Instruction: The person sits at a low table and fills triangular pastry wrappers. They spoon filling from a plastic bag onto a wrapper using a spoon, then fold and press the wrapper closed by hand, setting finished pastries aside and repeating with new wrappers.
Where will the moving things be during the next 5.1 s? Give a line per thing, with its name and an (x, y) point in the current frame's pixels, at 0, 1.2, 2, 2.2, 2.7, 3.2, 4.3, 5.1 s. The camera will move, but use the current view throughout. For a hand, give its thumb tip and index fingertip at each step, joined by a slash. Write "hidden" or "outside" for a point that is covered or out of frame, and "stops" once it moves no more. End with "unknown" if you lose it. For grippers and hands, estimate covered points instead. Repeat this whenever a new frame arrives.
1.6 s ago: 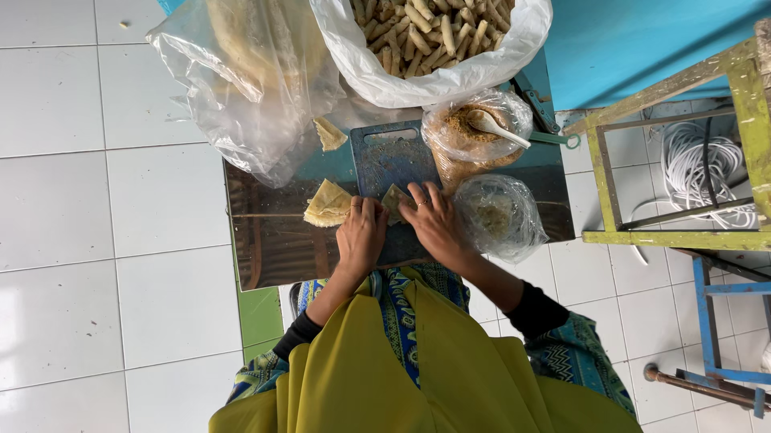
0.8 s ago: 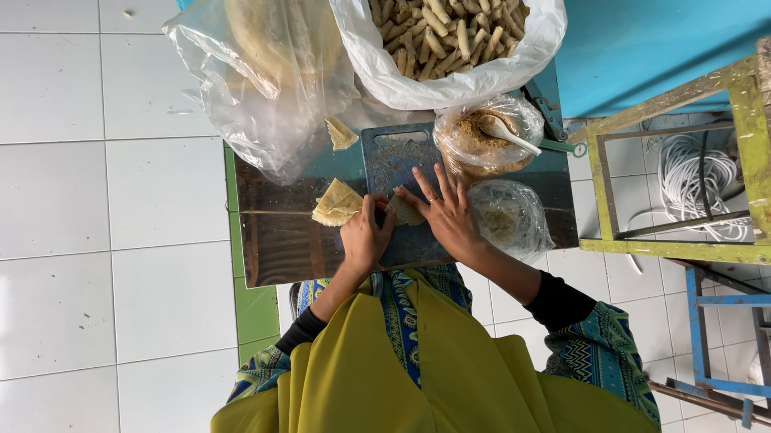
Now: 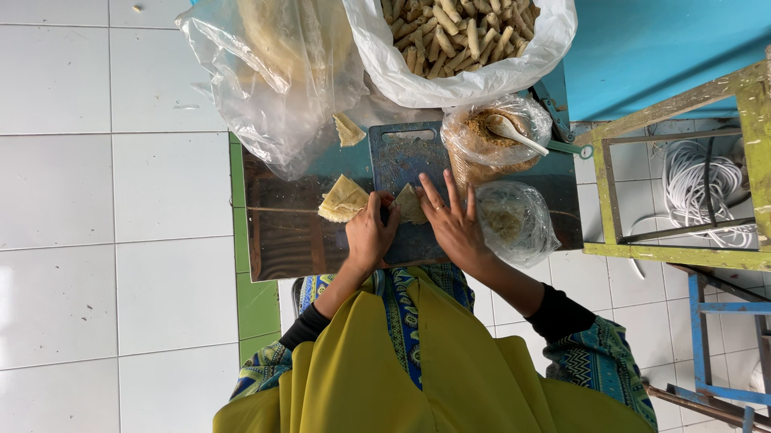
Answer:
white plastic spoon: (512, 131) (506, 127) (503, 130) (511, 126) (437, 195) (421, 205) (507, 135) (507, 135)
right hand: (443, 213)/(421, 192) (518, 133)/(525, 129) (519, 132)/(520, 133) (529, 131)/(528, 132) (454, 195)/(453, 192) (440, 214)/(440, 205) (422, 213)/(434, 204) (420, 216)/(430, 205)

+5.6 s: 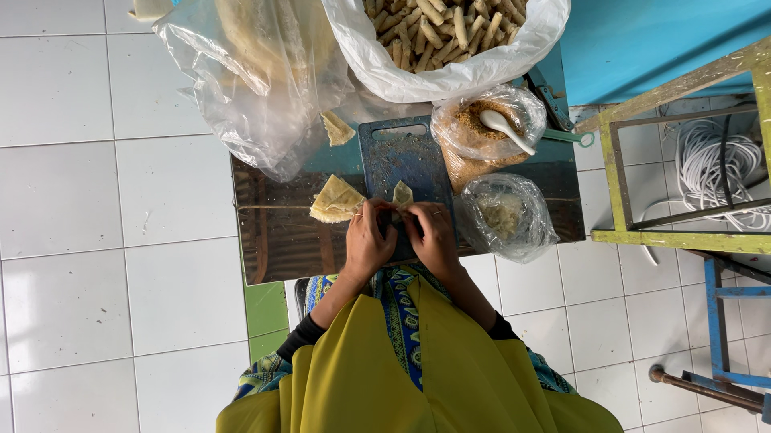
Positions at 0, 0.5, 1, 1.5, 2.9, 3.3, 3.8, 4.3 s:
triangular pastry wrapper: (402, 197) (403, 192) (401, 192) (401, 193) (399, 176) (435, 116) hidden hidden
triangular pastry wrapper: hidden hidden hidden hidden hidden hidden (344, 187) (410, 207)
left hand: (390, 222)/(386, 203) (394, 204)/(393, 202) (396, 206)/(388, 185) (393, 210)/(391, 203) (344, 196)/(324, 178) (341, 199)/(327, 192) (340, 199)/(334, 196) (335, 204)/(321, 194)
right hand: (407, 219)/(408, 208) (403, 225)/(405, 205) (403, 201)/(413, 181) (412, 209)/(409, 200) (420, 186)/(405, 156) (441, 126)/(450, 120) (351, 196)/(351, 187) (412, 217)/(415, 206)

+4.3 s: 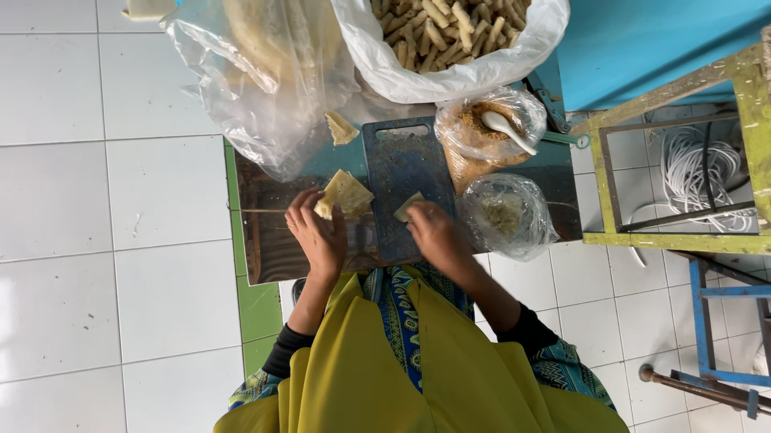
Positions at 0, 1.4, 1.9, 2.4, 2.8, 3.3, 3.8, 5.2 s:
left hand: (335, 205)/(321, 195) (486, 240)/(492, 224) (446, 241)/(449, 232) (400, 209)/(391, 206) stops
right hand: (411, 218)/(414, 208) (500, 229)/(491, 216) (474, 223)/(461, 209) (428, 225)/(419, 208) (438, 213)/(418, 193) (437, 222)/(414, 209) (444, 208)/(430, 202) (458, 212)/(431, 186)

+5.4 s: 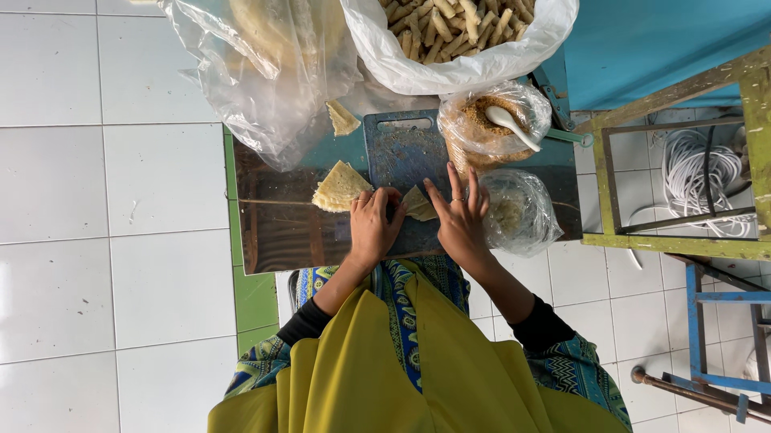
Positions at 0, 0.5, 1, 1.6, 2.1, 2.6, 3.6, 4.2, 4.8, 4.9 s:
white plastic spoon: (510, 123) (510, 123) (507, 122) (505, 119) (509, 118) (435, 203) (441, 207) (459, 215) (501, 118) (501, 118)
triangular pastry wrapper: (418, 204) (411, 203) (418, 205) (414, 207) (408, 207) (407, 207) (434, 207) (438, 214) (433, 208) (430, 207)
left hand: (404, 204)/(395, 197) (403, 206)/(397, 192) (402, 206)/(397, 196) (407, 209)/(398, 196) (403, 217)/(396, 195) (406, 219)/(398, 189) (433, 220)/(420, 189) (436, 229)/(426, 201) (421, 224)/(418, 197) (418, 226)/(416, 199)
right hand: (452, 209)/(427, 184) (428, 223)/(412, 200) (526, 146)/(524, 134) (521, 135)/(523, 129) (531, 128)/(534, 127) (461, 204)/(459, 197) (476, 219)/(474, 209) (498, 235)/(496, 229) (472, 185)/(480, 182) (446, 212)/(457, 205)

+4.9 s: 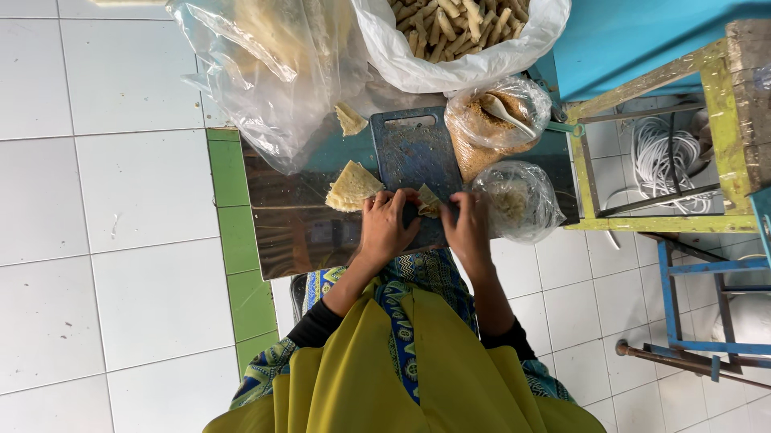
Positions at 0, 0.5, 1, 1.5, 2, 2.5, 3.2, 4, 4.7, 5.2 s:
triangular pastry wrapper: (429, 202) (420, 198) (412, 191) (406, 189) (408, 189) (408, 187) (404, 190) (427, 147) hidden hidden
left hand: (418, 222)/(415, 195) (410, 214)/(411, 205) (404, 204)/(404, 199) (402, 197)/(399, 190) (403, 199)/(398, 193) (401, 185)/(390, 182) (399, 188)/(388, 188) (314, 187)/(293, 177) (326, 189)/(304, 166) (326, 188)/(304, 164)
right hand: (443, 206)/(454, 199) (434, 198)/(443, 184) (418, 207)/(422, 187) (410, 195)/(413, 187) (417, 196)/(420, 190) (421, 186)/(420, 183) (413, 183)/(413, 179) (441, 149)/(435, 136) (338, 188)/(338, 176) (350, 162)/(348, 163)

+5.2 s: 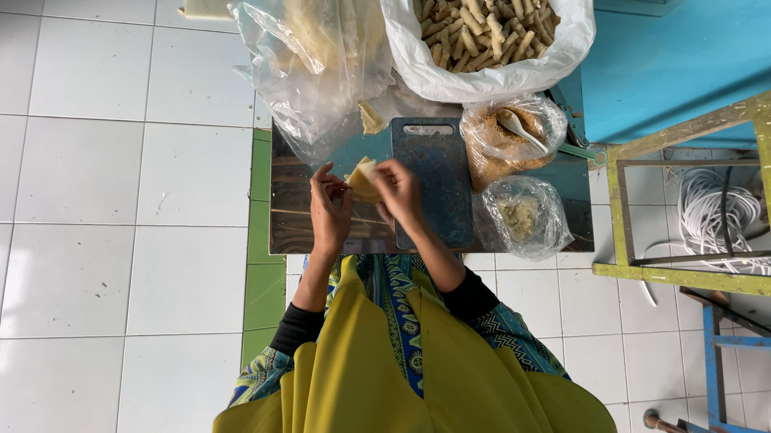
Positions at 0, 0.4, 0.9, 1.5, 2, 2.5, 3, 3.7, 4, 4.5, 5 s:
triangular pastry wrapper: (365, 177) (447, 168) (429, 209) (429, 209) (429, 209) (429, 201) (431, 200) (429, 207) (424, 207) (426, 209) (433, 208)
torn pastry wrapper scrap: (371, 119) (371, 119) (371, 119) (418, 173) (430, 217) (432, 211) (435, 212) (438, 214) (437, 210) (435, 205) (436, 171)
left hand: (348, 189)/(331, 163) (348, 188)/(348, 174) (376, 153)/(367, 135) (410, 167)/(411, 166) (424, 218)/(419, 212) (429, 217)/(424, 207) (431, 222)/(431, 212) (424, 225)/(426, 217) (428, 233)/(438, 220) (427, 236)/(436, 221) (427, 231)/(432, 216)
right hand: (374, 168)/(372, 168) (472, 162)/(469, 161) (469, 214)/(478, 196) (454, 211)/(452, 195) (439, 215)/(436, 206) (434, 209)/(437, 203) (440, 211)/(441, 206) (439, 211)/(432, 208) (432, 215)/(430, 213) (444, 202)/(432, 198) (435, 167)/(431, 162)

